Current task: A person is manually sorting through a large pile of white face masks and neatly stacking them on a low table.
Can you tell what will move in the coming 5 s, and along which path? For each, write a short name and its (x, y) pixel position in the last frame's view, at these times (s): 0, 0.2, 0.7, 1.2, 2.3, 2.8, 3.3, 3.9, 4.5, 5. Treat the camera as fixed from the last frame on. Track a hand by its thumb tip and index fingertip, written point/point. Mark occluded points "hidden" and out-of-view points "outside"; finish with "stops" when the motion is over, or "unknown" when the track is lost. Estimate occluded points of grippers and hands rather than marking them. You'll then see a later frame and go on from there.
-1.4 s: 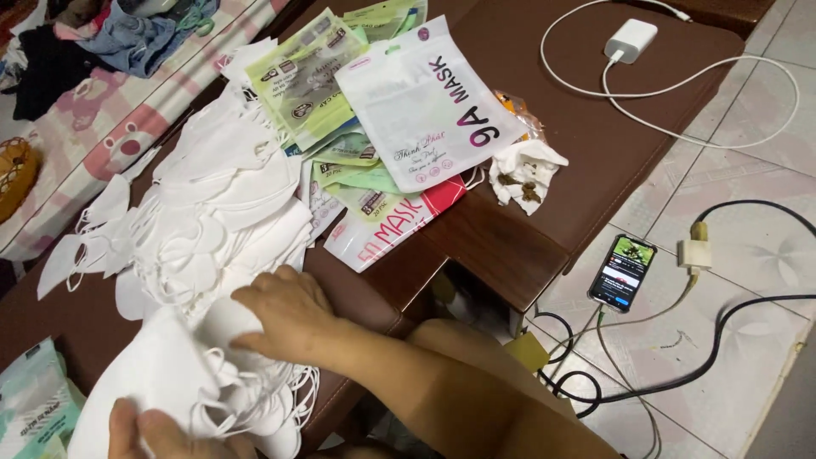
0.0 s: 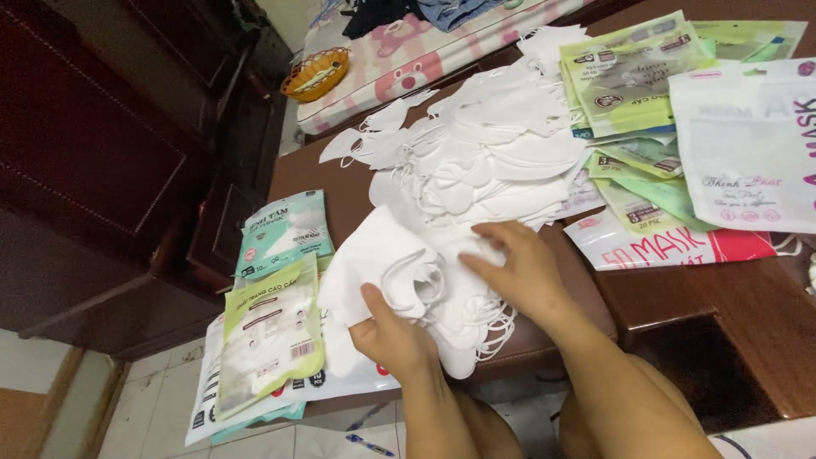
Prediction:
stack of white face masks: (383, 268) (388, 263) (420, 264) (445, 264) (391, 264) (421, 260) (385, 263) (392, 263) stops
white face mask: (462, 252) (466, 257) (493, 213) (509, 226) hidden hidden hidden hidden hidden hidden
white face mask: hidden hidden hidden hidden (473, 247) (507, 212) hidden hidden hidden hidden
white face mask: hidden hidden hidden hidden hidden hidden hidden (471, 259) (475, 252) (474, 239)
left hand: (363, 276)/(371, 289) (383, 287)/(377, 278) (417, 280)/(380, 265) (439, 272)/(441, 259) (372, 282)/(358, 283) (411, 279)/(405, 260) (364, 294)/(365, 279) (371, 294)/(371, 278) stops
right hand: (465, 262)/(476, 232) (467, 283)/(475, 247) (530, 212)/(536, 197) (525, 223)/(527, 191) (486, 253)/(500, 214) (550, 201)/(549, 193) (480, 253)/(482, 234) (483, 284)/(479, 249) (488, 257)/(506, 224) (493, 244)/(502, 233)

